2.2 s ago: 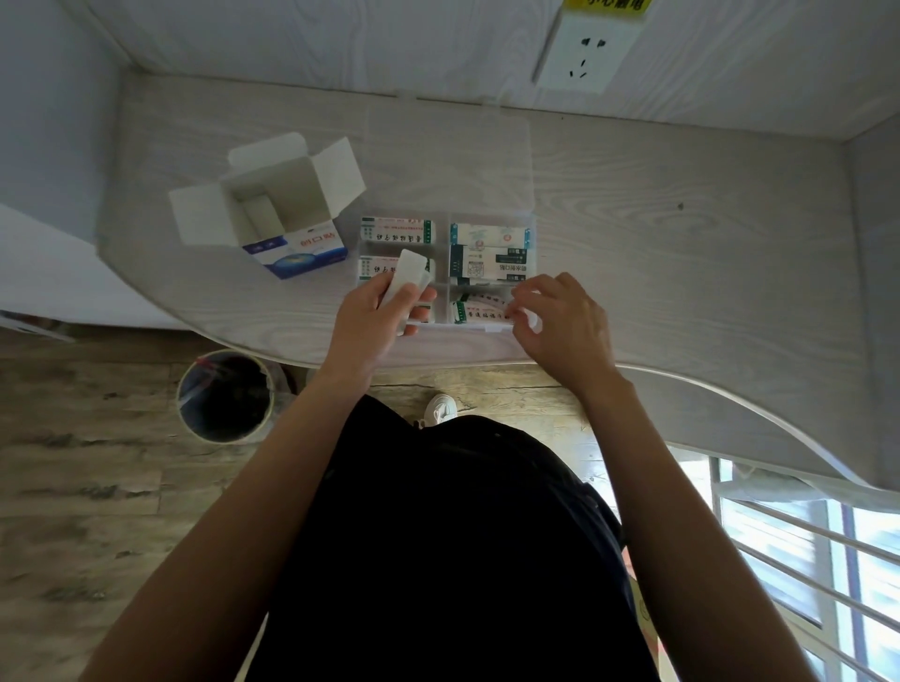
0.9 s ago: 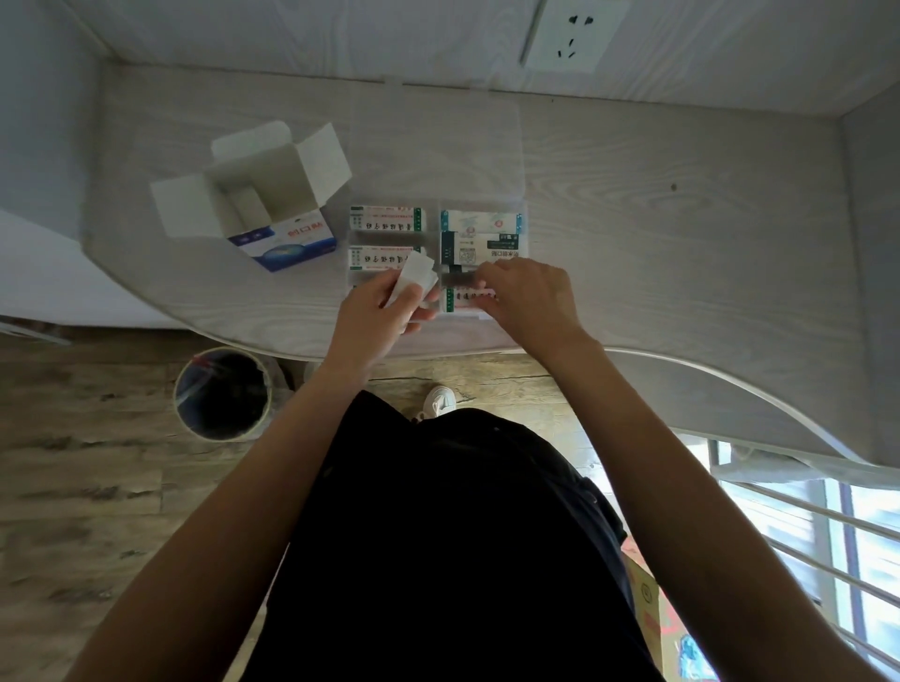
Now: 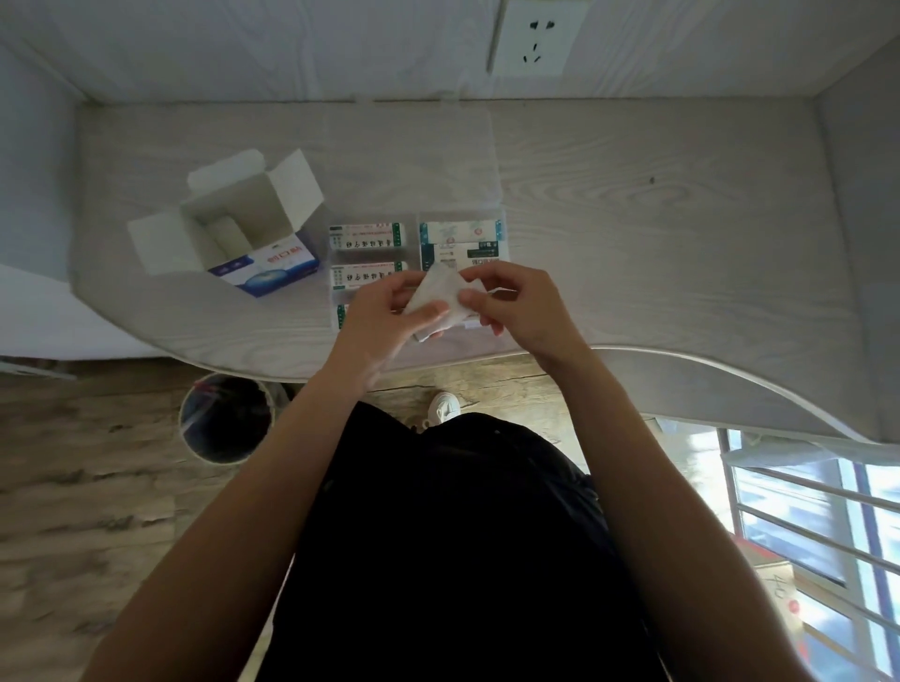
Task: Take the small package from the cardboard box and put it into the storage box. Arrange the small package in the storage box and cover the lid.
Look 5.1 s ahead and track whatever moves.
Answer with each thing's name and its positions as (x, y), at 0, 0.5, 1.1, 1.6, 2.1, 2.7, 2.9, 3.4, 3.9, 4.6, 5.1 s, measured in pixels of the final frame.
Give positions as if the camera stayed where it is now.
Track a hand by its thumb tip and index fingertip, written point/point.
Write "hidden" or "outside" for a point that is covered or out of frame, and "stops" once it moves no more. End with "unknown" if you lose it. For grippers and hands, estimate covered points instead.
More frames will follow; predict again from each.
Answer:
blue and white cardboard box: (242, 228) (242, 228) (242, 228) (242, 228) (242, 228) (242, 228) (242, 228) (259, 230) (202, 135) (198, 166) (227, 222)
small white packet with green ends: (443, 297) (451, 273) (474, 297) (466, 305) stops
small white packet with green ends: (228, 236) (228, 236) (228, 236) (228, 236) (228, 236) (228, 236) (228, 236) (228, 236) (219, 186) (263, 186) (296, 185)
left hand: (445, 309)/(439, 279) (462, 278)/(457, 257) (458, 313)/(450, 286) (447, 312)/(433, 294) (450, 308)/(428, 292) (445, 299)/(428, 286) (365, 262)/(360, 248) (250, 272)/(189, 199) (188, 213)/(109, 126) (194, 229)/(87, 133) (228, 266)/(154, 215)
right hand: (460, 297)/(457, 277) (484, 270)/(480, 267) (491, 294)/(484, 278) (487, 298)/(493, 287) (487, 294)/(499, 289) (508, 286)/(508, 291) (495, 260)/(487, 260) (255, 215)/(243, 204) (225, 195)/(220, 157) (249, 245)/(208, 239) (324, 217)/(310, 202)

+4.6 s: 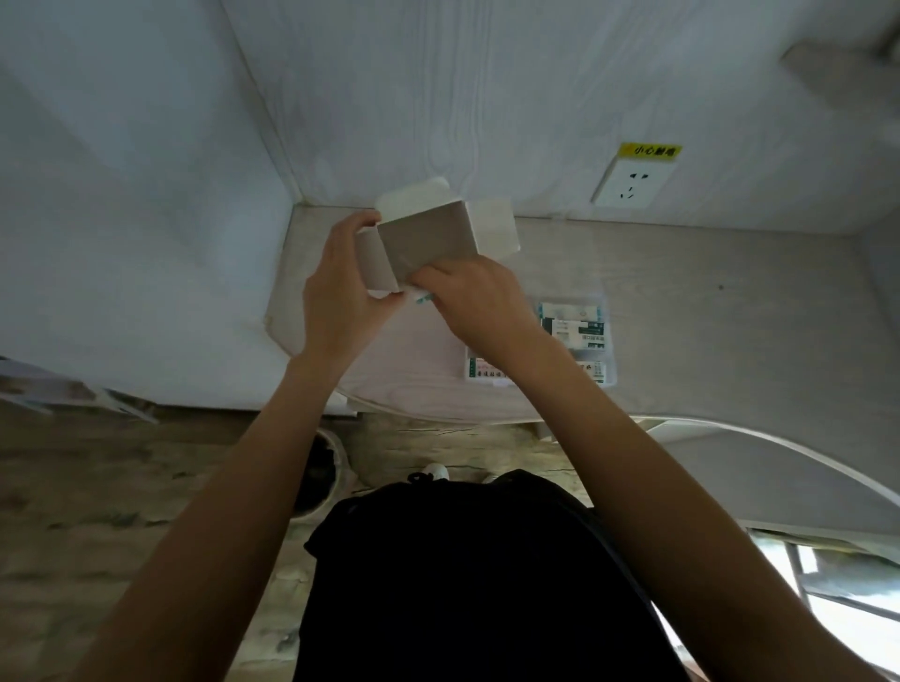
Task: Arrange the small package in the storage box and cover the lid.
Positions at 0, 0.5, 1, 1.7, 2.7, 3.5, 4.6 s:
blue and white cardboard box: (427, 245) (406, 287) (401, 279) stops
small white packet with green ends: (455, 261) (481, 262) (507, 300) (535, 301) (500, 308) stops
small white packet with blue ends: hidden (493, 283) (522, 323) (657, 300) (562, 313) stops
left hand: (416, 284)/(375, 219) (404, 317)/(356, 277) (504, 267)/(510, 264) (517, 277)/(522, 285) (493, 289)/(480, 286) (497, 315)/(504, 308) (554, 348)/(548, 317)
right hand: (445, 299)/(423, 292) (504, 284)/(496, 273) (534, 321)/(528, 310) (652, 300)/(653, 287) (572, 297)/(570, 296) (566, 293)/(564, 291) (583, 347)/(573, 314)

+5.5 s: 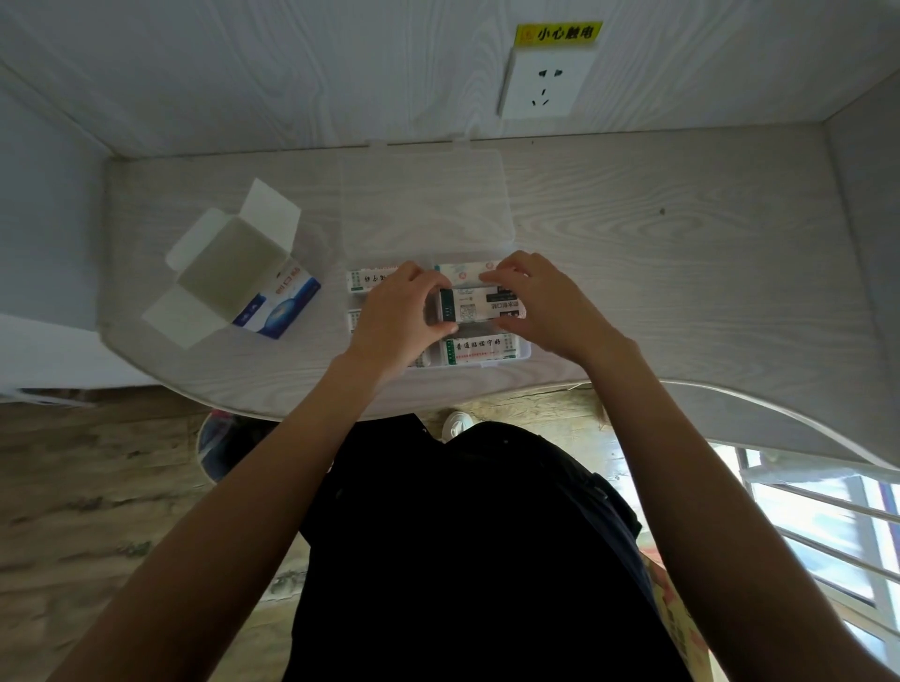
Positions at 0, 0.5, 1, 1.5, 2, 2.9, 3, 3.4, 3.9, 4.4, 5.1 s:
left hand: (455, 326)/(445, 285) (457, 324)/(443, 281) (368, 238)/(357, 216) (356, 224)/(355, 204) (286, 199)/(327, 203) (379, 356)/(356, 336) (379, 358)/(352, 333) (381, 363)/(360, 332) (371, 361)/(357, 336) (378, 359)/(339, 323) (402, 380)/(406, 341)
right hand: (494, 316)/(483, 268) (498, 318)/(485, 263) (520, 215)/(522, 200) (491, 203)/(504, 188) (589, 152)/(536, 162) (493, 362)/(506, 327) (488, 372)/(506, 325) (483, 373)/(484, 318) (492, 386)/(486, 328) (478, 371)/(481, 321) (476, 415)/(476, 367)

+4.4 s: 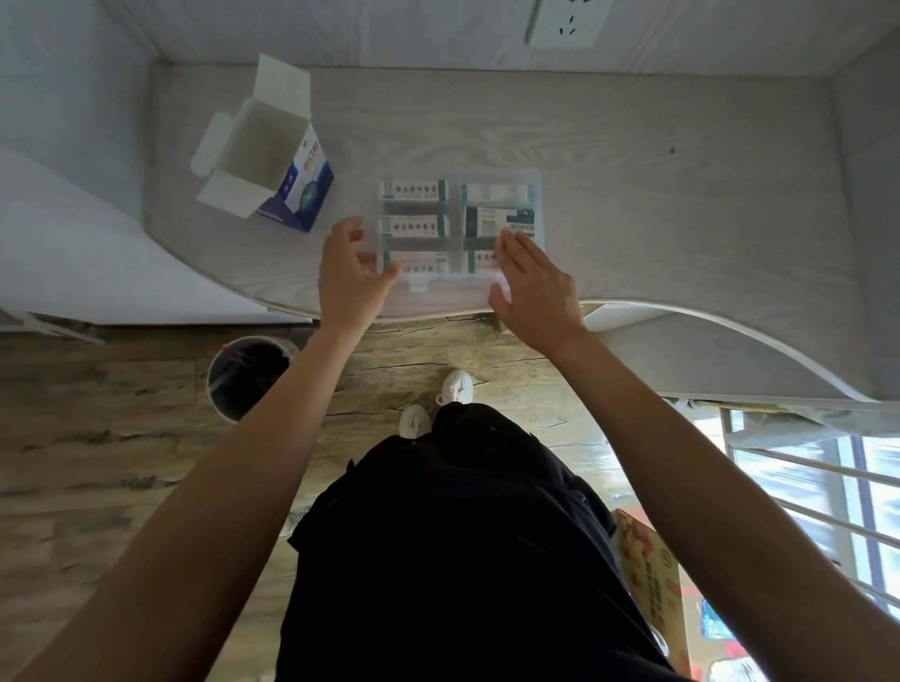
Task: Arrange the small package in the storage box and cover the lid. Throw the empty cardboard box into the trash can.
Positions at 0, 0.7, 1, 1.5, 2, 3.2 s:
blue and white cardboard box: (271, 155) (271, 155) (271, 155) (271, 155) (252, 203) (253, 400)
left hand: (404, 258)/(369, 224) (424, 282)/(430, 245) (418, 281)/(428, 251) (307, 213)/(234, 148) (265, 257)/(190, 198) (240, 419)/(217, 409)
right hand: (494, 277)/(499, 232) (489, 321)/(491, 278) (498, 306)/(499, 264) (383, 193)/(391, 152) (284, 186)/(300, 124) (265, 404)/(265, 367)

